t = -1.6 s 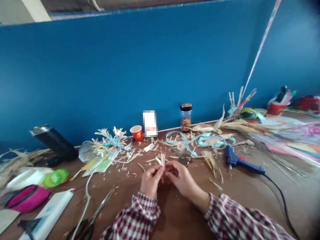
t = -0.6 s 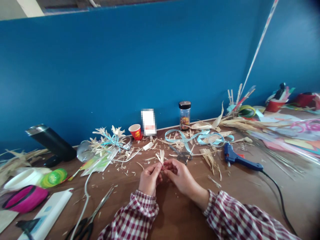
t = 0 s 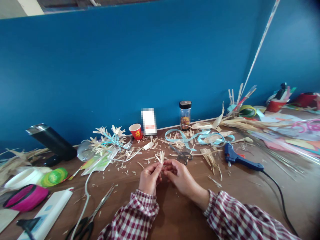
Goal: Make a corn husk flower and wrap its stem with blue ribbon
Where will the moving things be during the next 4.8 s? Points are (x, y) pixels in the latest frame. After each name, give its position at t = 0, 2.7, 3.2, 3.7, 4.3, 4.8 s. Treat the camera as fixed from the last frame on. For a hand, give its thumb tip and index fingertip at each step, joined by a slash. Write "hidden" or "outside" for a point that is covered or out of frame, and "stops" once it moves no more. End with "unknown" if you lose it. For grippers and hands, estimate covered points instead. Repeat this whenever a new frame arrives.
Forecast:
small corn husk flower: (161, 158) (159, 157) (157, 156) (158, 157) (153, 155) (153, 155)
blue hot glue gun: (234, 157) (234, 157) (234, 157) (236, 155) (233, 141) (177, 157)
left hand: (163, 164)/(163, 164) (162, 164)/(161, 163) (161, 163)/(160, 162) (162, 164)/(161, 164) (158, 161)/(157, 161) (157, 160)/(157, 162)

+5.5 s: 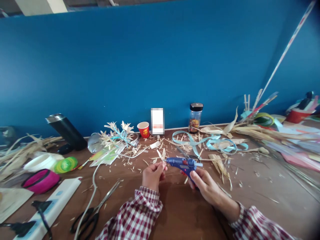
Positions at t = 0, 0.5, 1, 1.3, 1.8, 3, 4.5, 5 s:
small corn husk flower: (162, 156) (164, 154) (163, 155) (163, 155) (163, 155) (163, 155) (161, 153) (149, 148)
blue hot glue gun: (186, 165) (187, 164) (187, 165) (186, 165) (186, 165) (186, 165) (189, 162) (219, 167)
left hand: (166, 161)/(166, 166) (166, 163)/(165, 161) (166, 162)/(165, 165) (165, 162)/(165, 164) (165, 162)/(165, 164) (166, 162)/(165, 163) (164, 162)/(163, 163) (153, 156)/(151, 157)
right hand: (190, 172)/(190, 184) (190, 170)/(187, 179) (190, 170)/(188, 180) (189, 171)/(186, 179) (190, 171)/(190, 182) (190, 171)/(190, 181) (195, 172)/(195, 160) unknown

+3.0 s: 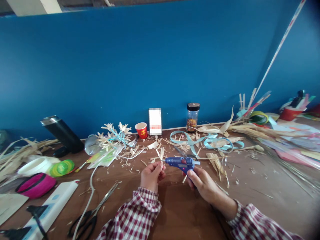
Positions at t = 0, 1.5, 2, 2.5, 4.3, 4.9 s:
small corn husk flower: (161, 155) (159, 154) (146, 149) (141, 147) (150, 150) (153, 150)
blue hot glue gun: (183, 164) (187, 161) (214, 165) (253, 171) stops
left hand: (164, 162)/(163, 163) (162, 162)/(161, 163) (151, 156)/(149, 157) (145, 154)/(143, 155) (152, 157)/(152, 159) (155, 158)/(155, 160)
right hand: (188, 170)/(188, 180) (193, 171)/(193, 159) unknown

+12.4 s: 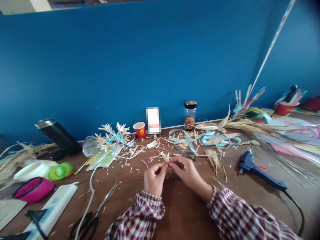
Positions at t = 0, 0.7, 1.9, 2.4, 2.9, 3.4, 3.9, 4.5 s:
left hand: (169, 165)/(169, 164) (169, 165)/(170, 166) (170, 166)/(169, 169) (169, 164)/(168, 163) (170, 167)/(169, 170) (170, 168)/(168, 173) (169, 166)/(166, 168) (169, 167)/(167, 171)
right hand: (171, 163)/(169, 165) (171, 164)/(169, 166) (169, 164)/(171, 167) (169, 164)/(169, 169) (170, 167)/(169, 176) (170, 168)/(169, 175) (169, 167)/(168, 173) (168, 170)/(168, 174)

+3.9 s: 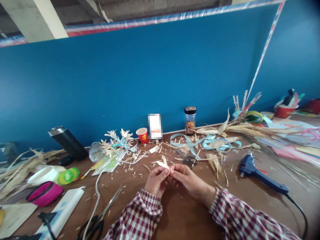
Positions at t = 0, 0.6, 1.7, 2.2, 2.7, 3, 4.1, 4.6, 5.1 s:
small corn husk flower: (164, 163) (164, 162) (166, 163) (165, 164) (167, 165) (169, 167) (169, 166) (171, 167) (176, 170)
left hand: (170, 169)/(168, 171) (170, 170)/(168, 175) (170, 169)/(171, 169) (169, 169)/(170, 173) (168, 169)/(168, 170) (169, 170)/(171, 170) (170, 171)/(172, 171) (169, 171)/(173, 169) (172, 175)/(178, 173)
right hand: (170, 170)/(170, 176) (169, 173)/(169, 177) (170, 170)/(170, 172) (168, 171)/(168, 173) (172, 171)/(172, 163) (172, 171)/(173, 169) (173, 171)/(170, 172) (177, 162)/(174, 164) (176, 166)/(177, 171)

